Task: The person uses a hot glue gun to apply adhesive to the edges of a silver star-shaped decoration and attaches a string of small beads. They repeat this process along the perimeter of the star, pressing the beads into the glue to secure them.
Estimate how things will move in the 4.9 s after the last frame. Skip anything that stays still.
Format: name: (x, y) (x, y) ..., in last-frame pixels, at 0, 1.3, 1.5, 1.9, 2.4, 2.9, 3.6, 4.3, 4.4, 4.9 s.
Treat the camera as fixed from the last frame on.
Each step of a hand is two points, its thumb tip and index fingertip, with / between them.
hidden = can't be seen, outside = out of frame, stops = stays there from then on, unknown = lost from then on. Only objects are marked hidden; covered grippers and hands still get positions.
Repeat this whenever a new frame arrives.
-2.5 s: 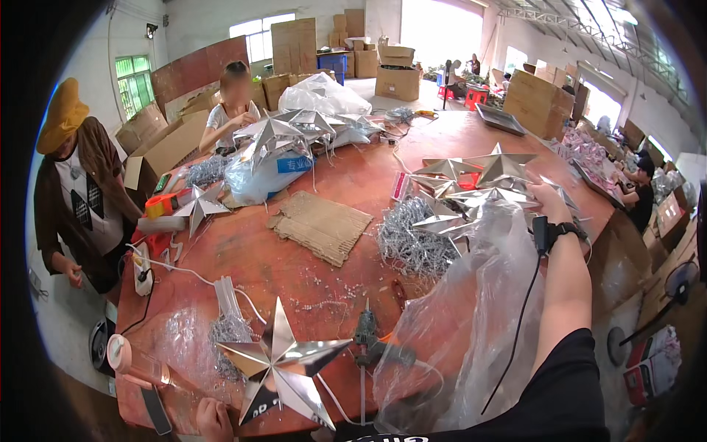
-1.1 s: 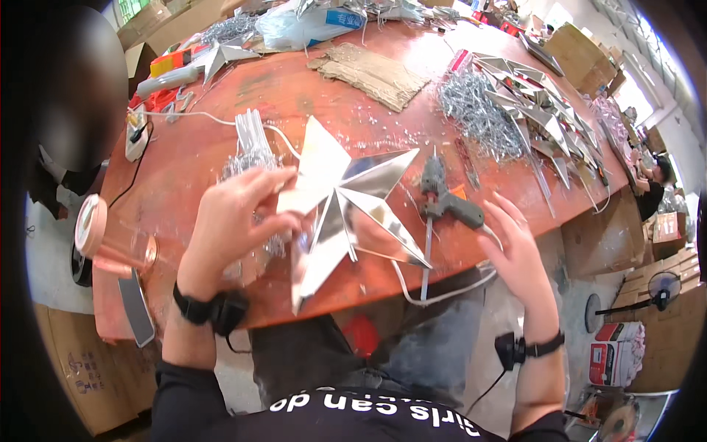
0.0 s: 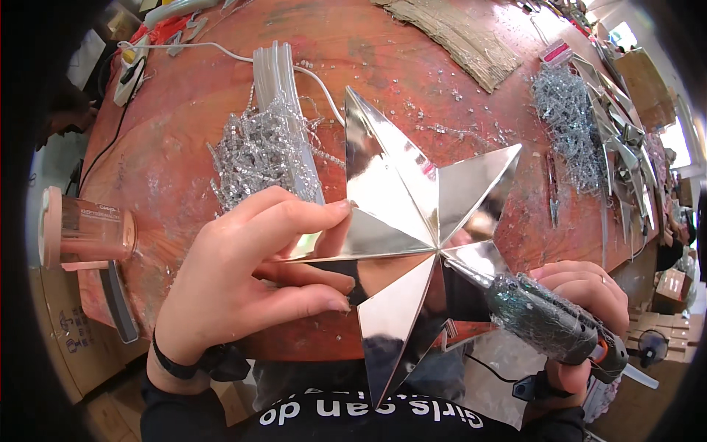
silver star decoration: (437, 250) (443, 247) (446, 248) (449, 239) (458, 217) (447, 230) (446, 257) stops
hot glue gun: (547, 318) (517, 366) (512, 377) (505, 413) (483, 425) (585, 372) (566, 213) stops
silver bead string: hidden hidden hidden hidden hidden hidden (235, 204) hidden hidden outside
left hand: (318, 303)/(333, 215) (318, 308)/(334, 214) (324, 308)/(338, 212) (319, 299)/(335, 206) (318, 287)/(343, 203) (336, 332)/(321, 230) (221, 210)/(227, 211) unknown
right hand: (520, 417)/(548, 299) (518, 381)/(531, 335) (520, 389)/(532, 344) (516, 374)/(513, 372) (503, 402)/(503, 385) (599, 386)/(579, 340) (577, 237)/(582, 213) (640, 350)/(645, 323) (654, 373)/(662, 346) unknown

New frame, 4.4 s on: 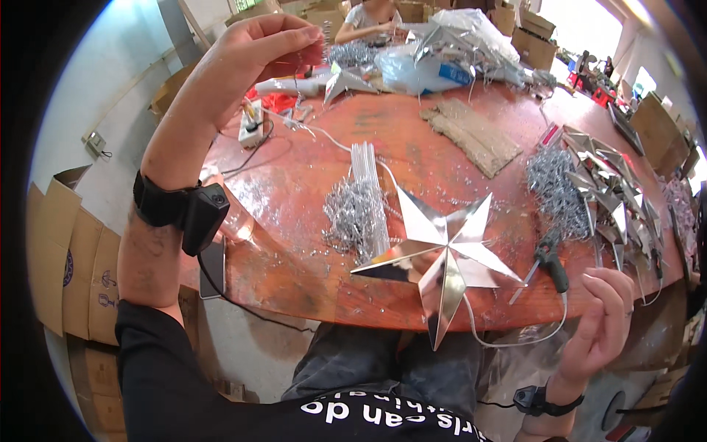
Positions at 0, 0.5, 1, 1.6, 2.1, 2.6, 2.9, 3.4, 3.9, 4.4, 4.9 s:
silver star decoration: (447, 246) (447, 246) (447, 246) (447, 246) (447, 246) (447, 246) (447, 246) (413, 263) (410, 265) (406, 266) (400, 268)
silver bead string: (315, 66) (416, 330) (481, 302) (479, 300) (477, 294) (481, 285) (480, 283) (481, 283) (480, 283) (480, 289) (470, 295)
left hand: (309, 32)/(317, 43) (474, 258)/(481, 250) (443, 273)/(440, 259) (434, 255)/(443, 246) (437, 253)/(436, 240) (440, 243)/(442, 228) (428, 246)/(440, 238) (428, 260)/(440, 246) (442, 239)/(441, 196) (437, 245)/(440, 194) (429, 248)/(443, 196)
right hand: (595, 298)/(591, 277) (489, 244)/(465, 282) (545, 305)/(542, 304) (543, 317)/(545, 319) (549, 307)/(549, 314) (557, 301)/(556, 311) (556, 301)/(555, 310) (556, 302)/(555, 311) (554, 305)/(554, 313) (556, 305)/(557, 316) (542, 320)/(544, 325)

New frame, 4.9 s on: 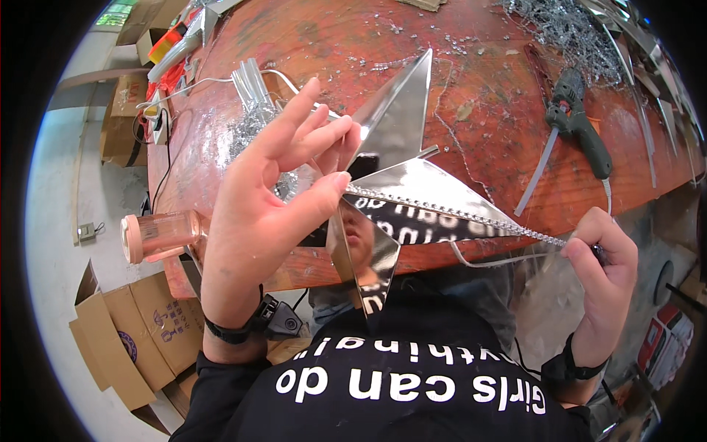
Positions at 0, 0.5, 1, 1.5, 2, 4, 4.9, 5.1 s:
silver star decoration: (348, 188) (346, 189) (345, 190) (348, 188) (352, 185) (394, 180) stops
hot glue gun: (574, 118) (574, 118) (574, 118) (574, 118) (574, 118) (417, 271) (428, 318) (430, 333)
silver bead string: (447, 210) (447, 215) (443, 217) (437, 215) (433, 205) stops
left hand: (328, 183)/(318, 87) (327, 186)/(318, 94) (327, 187)/(322, 99) (332, 183)/(330, 105) (308, 170)/(306, 100) (228, 202)/(214, 190) (225, 206)/(213, 194) (226, 199)/(217, 186)
right hand: (571, 247)/(575, 256) (562, 260)/(571, 265) (555, 247)/(562, 252) (545, 230)/(547, 178) (534, 233)/(537, 169) (418, 397)/(526, 256) (430, 420)/(516, 290) (434, 427)/(515, 306)

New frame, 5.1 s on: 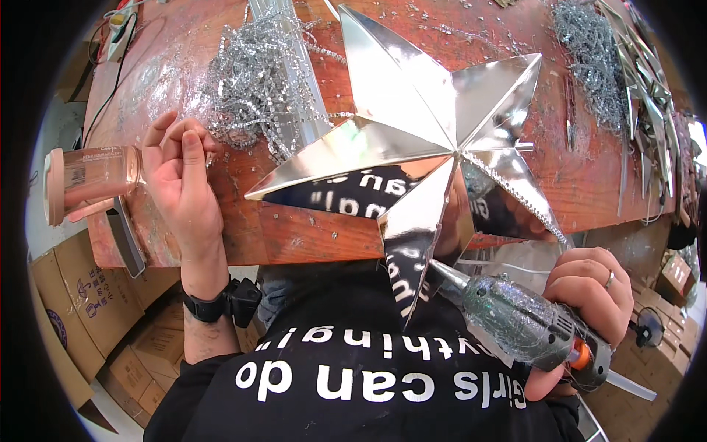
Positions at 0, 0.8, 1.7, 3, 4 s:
silver star decoration: (457, 152) (457, 152) (457, 152) (453, 120) (476, 143)
hot glue gun: (525, 323) (497, 362) (594, 180) (587, 194) (587, 194)
left hand: (189, 131)/(179, 112) (178, 137)/(168, 122) (243, 189)/(204, 156) (240, 287)/(225, 275) (229, 278)/(231, 271)
right hand: (506, 411)/(558, 295) (487, 417)/(533, 325) (586, 200)/(602, 180) (476, 279)/(469, 266) unknown

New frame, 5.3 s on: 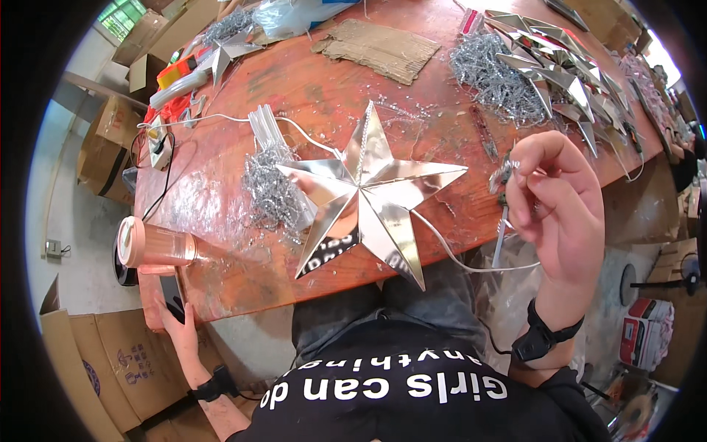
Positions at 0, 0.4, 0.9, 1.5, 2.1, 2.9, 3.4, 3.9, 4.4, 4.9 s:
silver bead string: (508, 168) (436, 213) (389, 257) (409, 235) (416, 211) (418, 207) (413, 208) stops
left hand: (182, 306)/(156, 296) (387, 258)/(379, 197) (331, 256)/(332, 256) (339, 220)/(333, 223) (349, 195)/(340, 195) (355, 225)/(356, 198) stops
right hand: (540, 180)/(522, 159) (496, 215)/(474, 203) (439, 250)/(419, 232) (468, 252)/(471, 243) (478, 210)/(478, 204) (486, 213)/(489, 200) (477, 213)/(480, 201) (476, 212)/(477, 204) (451, 228)/(448, 203) (445, 232)/(439, 207)

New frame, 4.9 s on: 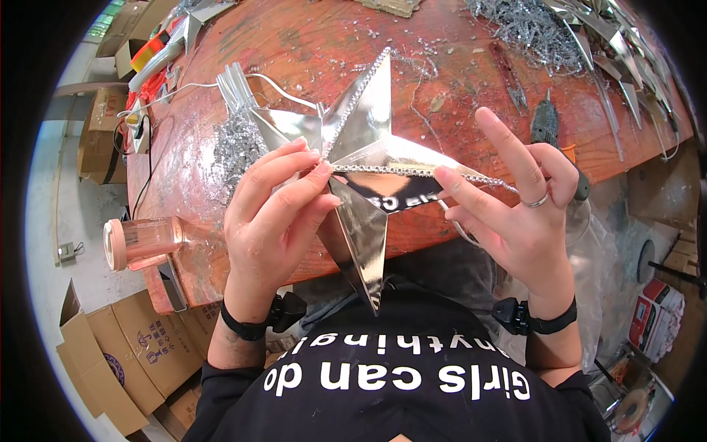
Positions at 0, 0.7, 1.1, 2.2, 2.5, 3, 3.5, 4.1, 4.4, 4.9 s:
hot glue gun: (546, 127) (562, 152) (604, 144) (425, 217) (431, 241) (447, 270) (461, 308) (459, 328) (466, 322) (463, 315)
left hand: (333, 197)/(324, 173) (252, 168)/(189, 128) (221, 185)/(220, 179) (221, 192)/(213, 195) (215, 186)/(212, 181) (208, 185)/(209, 177) (214, 186)/(211, 183) (213, 182)/(212, 176) (218, 183)/(212, 179) (217, 185)/(202, 168)
right hand: (457, 209)/(449, 178) (580, 179)/(584, 142) (648, 184)/(610, 152) (424, 305)/(496, 195) (441, 352)/(494, 213) (461, 377)/(508, 234) (476, 392)/(504, 272) (466, 389)/(510, 292) (472, 393)/(510, 290) (468, 376)/(506, 280)

